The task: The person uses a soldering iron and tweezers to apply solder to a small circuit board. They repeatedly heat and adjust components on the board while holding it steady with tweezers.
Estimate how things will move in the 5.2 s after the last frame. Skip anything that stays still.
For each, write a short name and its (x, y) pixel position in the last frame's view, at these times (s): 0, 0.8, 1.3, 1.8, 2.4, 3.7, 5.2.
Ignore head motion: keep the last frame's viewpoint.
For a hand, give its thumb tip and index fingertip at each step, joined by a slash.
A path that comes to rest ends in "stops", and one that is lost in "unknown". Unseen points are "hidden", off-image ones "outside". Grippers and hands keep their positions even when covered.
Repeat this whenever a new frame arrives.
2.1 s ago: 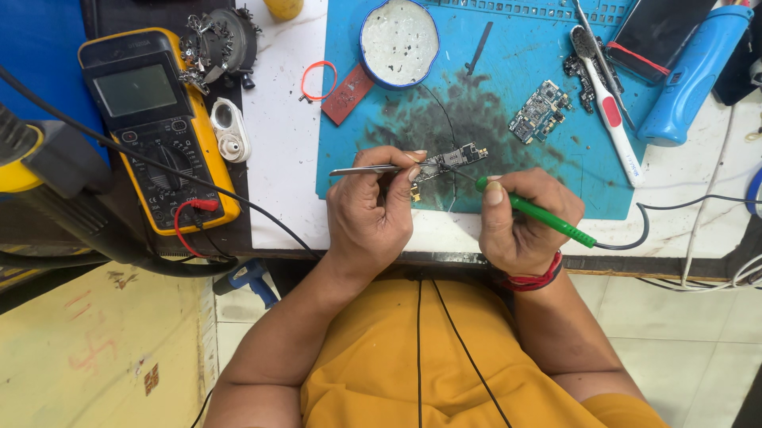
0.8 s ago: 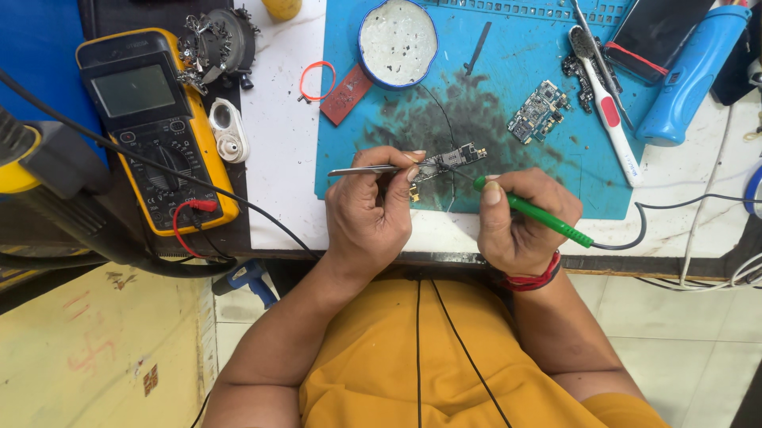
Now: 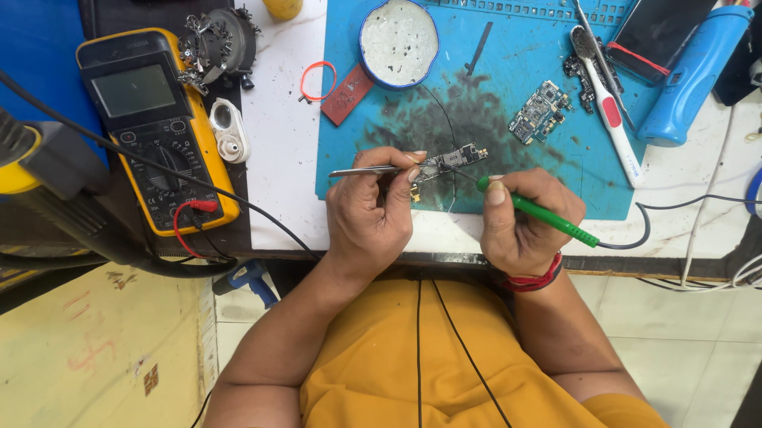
right hand: (493, 183)/(505, 185) (492, 184)/(503, 185) (495, 182)/(505, 186) (494, 182)/(506, 185) (494, 182)/(504, 186) (506, 183)/(507, 167) (494, 181)/(495, 177)

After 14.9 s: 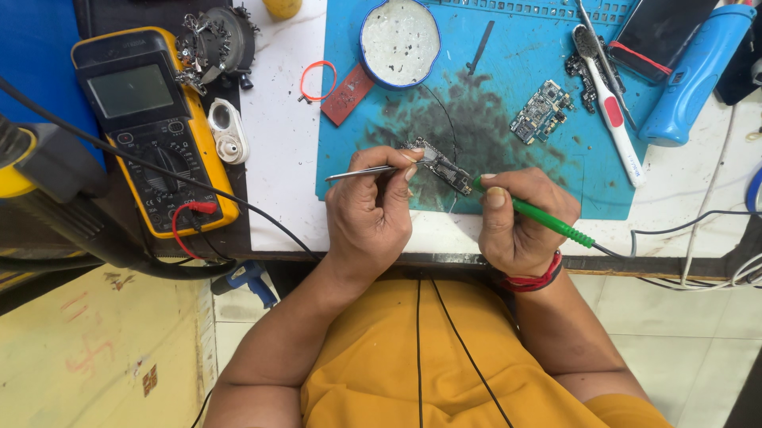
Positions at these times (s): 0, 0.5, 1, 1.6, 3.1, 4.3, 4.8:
green soldering iron: (527, 209) (527, 210) (527, 210) (534, 212) (464, 226) (519, 225) (518, 221)
metal tweezers: (375, 169) (376, 170) (376, 169) (375, 170) (328, 185) (373, 169) (375, 171)
narrow circuit board with gold connector: (441, 166) (441, 166) (441, 167) (441, 167) (436, 201) (431, 166) (434, 165)
left hand: (408, 166)/(404, 158) (408, 166)/(404, 158) (408, 166)/(404, 158) (407, 166)/(403, 158) (359, 182)/(343, 167) (409, 167)/(402, 158) (410, 168)/(404, 158)
right hand: (495, 184)/(495, 180) (493, 185)/(494, 181) (493, 184)/(494, 180) (500, 186)/(497, 182) (447, 229)/(442, 193) (494, 210)/(507, 208) (494, 209)/(507, 205)

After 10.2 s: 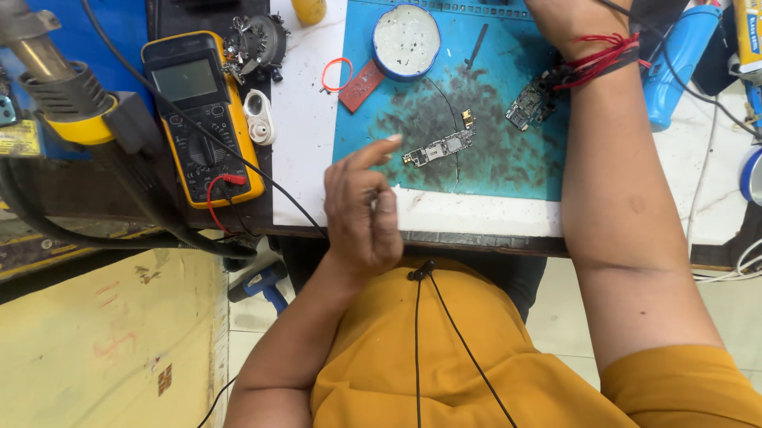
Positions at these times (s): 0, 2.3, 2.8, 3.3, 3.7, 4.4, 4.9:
green soldering iron: hidden hidden hidden (628, 19) (549, 113) (537, 157) (530, 153)
narrow circuit board with gold connector: (439, 147) (442, 146) (443, 149) (438, 142) (438, 134) (443, 131) (443, 131)
left hand: (395, 186)/(387, 185) (423, 149)/(416, 132) (421, 148)/(415, 138) (417, 141)/(411, 131) (418, 139)/(414, 129) stops

